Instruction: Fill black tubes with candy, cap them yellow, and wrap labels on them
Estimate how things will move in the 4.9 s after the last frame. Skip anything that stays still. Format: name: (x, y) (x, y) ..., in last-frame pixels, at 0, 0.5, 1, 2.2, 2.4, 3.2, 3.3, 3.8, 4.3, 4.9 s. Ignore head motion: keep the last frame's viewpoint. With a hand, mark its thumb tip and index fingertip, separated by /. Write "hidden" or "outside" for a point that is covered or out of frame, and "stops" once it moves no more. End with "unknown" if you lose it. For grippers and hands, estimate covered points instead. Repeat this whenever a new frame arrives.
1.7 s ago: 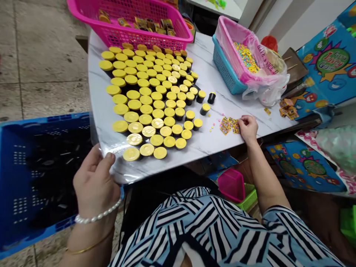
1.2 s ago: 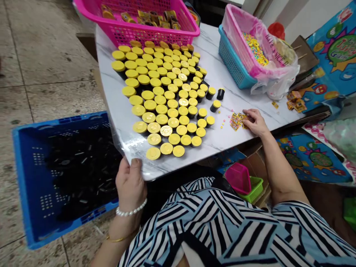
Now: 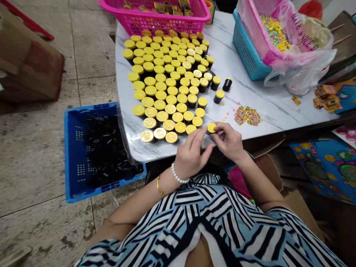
black tube with yellow cap: (212, 128) (213, 134) (210, 136) (210, 135) (210, 135) (210, 135) (210, 135) (210, 135) (210, 135) (209, 149)
yellow printed label sleeve: hidden hidden hidden (214, 159) (200, 162) (172, 168) (171, 167) (169, 166) (168, 170) (175, 165)
left hand: (211, 145)/(210, 127) (211, 142)/(212, 128) (208, 148)/(212, 136) (207, 163)/(211, 161) (201, 164)/(201, 164) (164, 173)/(165, 170) (164, 173)/(164, 170) (164, 173)/(162, 170) (166, 175)/(164, 173) (171, 171)/(174, 168)
right hand: (213, 135)/(214, 129) (223, 135)/(225, 123) (237, 130)/(240, 118) (220, 165)/(213, 163) (211, 166)/(209, 155) (172, 172)/(172, 172) (171, 170)/(173, 172) (169, 171)/(168, 168) (167, 175)/(172, 178) (201, 155)/(205, 143)

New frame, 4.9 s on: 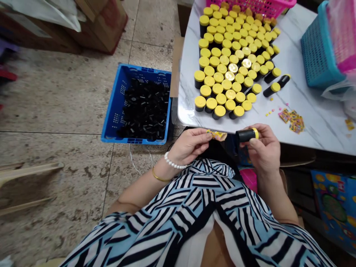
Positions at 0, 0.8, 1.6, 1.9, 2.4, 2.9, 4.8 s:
black tube with yellow cap: (247, 135) (229, 135) (226, 139) (224, 145) (212, 144) (210, 143) hidden
yellow printed label sleeve: (217, 135) (215, 134) (214, 138) (217, 144) (209, 144) (207, 143) hidden
left hand: (215, 138)/(213, 139) (214, 132)/(213, 133) (212, 136)/(212, 137) (209, 150)/(213, 135) (209, 142)/(211, 136) (210, 144)/(211, 138) outside
right hand: (246, 135)/(249, 126) (229, 135)/(236, 131) (224, 146)/(234, 136) (220, 153)/(230, 142) (218, 151)/(216, 144) (213, 151)/(214, 141) (288, 135)/(289, 126)

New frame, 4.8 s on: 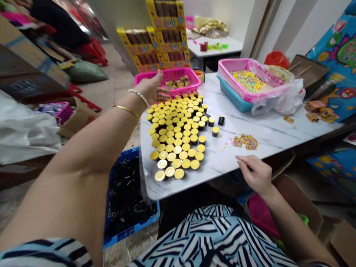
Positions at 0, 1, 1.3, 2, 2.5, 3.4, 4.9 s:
black tube with yellow cap: (195, 165) (195, 165) (195, 165) (195, 165) (195, 165) (195, 165) (189, 198)
yellow printed label sleeve: hidden hidden (213, 185) (194, 206) (188, 202) (180, 206) (185, 200)
left hand: (164, 69)/(168, 86) (196, 215)/(200, 207) (205, 204)/(210, 187) (191, 205)/(190, 192) (178, 209)/(182, 206) (178, 207)/(178, 205) (178, 199)/(185, 198)

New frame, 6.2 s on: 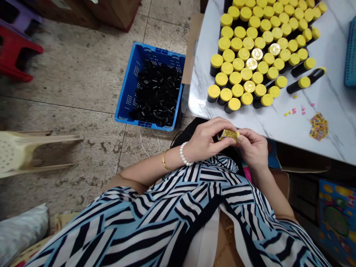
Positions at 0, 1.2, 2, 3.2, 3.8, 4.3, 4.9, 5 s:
black tube with yellow cap: (230, 136) (256, 100) hidden hidden hidden hidden hidden hidden
yellow printed label sleeve: (229, 135) (252, 102) hidden hidden hidden hidden hidden hidden
yellow printed label sleeve: hidden hidden (324, 127) (225, 134) (228, 143) (221, 140) (210, 135) (212, 141)
left hand: (236, 141)/(235, 133) (240, 116)/(249, 116) (229, 140)/(229, 138) (224, 130)/(219, 136) (222, 138)/(219, 141) (218, 137)/(219, 139) (212, 140)/(212, 136) (210, 145)/(211, 144)
right hand: (236, 137)/(234, 135) (263, 106)/(267, 98) (324, 128)/(322, 126) (233, 138)/(239, 125) (235, 138)/(231, 146) (228, 136)/(227, 146) (218, 136)/(217, 143) (220, 137)/(219, 137)

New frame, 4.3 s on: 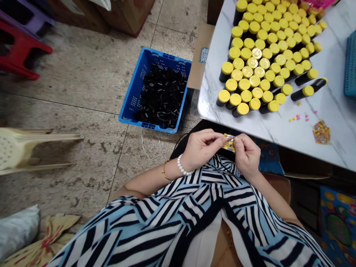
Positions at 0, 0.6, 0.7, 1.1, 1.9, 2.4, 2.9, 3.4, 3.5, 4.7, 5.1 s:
black tube with yellow cap: (241, 111) (241, 111) (241, 111) (241, 111) (241, 111) (241, 111) (247, 129) (244, 125) (253, 125) (249, 125) (244, 127)
yellow printed label sleeve: (229, 142) (218, 138) (220, 143) (215, 154) (217, 136) (220, 135) (225, 125) (226, 124) (228, 126) stops
left hand: (228, 139)/(228, 141) (220, 142)/(219, 138) (218, 147)/(218, 146) (214, 152)/(218, 155) (213, 141)/(213, 139) (215, 133)/(214, 133) (221, 122)/(219, 125) (225, 122)/(222, 124) (226, 121)/(222, 124) (228, 121)/(224, 126) (228, 119)/(223, 124)
right hand: (236, 139)/(234, 149) (226, 138)/(224, 145) (228, 139)/(227, 140) (219, 155)/(221, 154) (220, 144)/(217, 143) (235, 117)/(248, 118) (254, 132)/(251, 117) (252, 129)/(254, 119) (259, 129)/(257, 120) (249, 132)/(258, 121) (246, 132)/(253, 124)

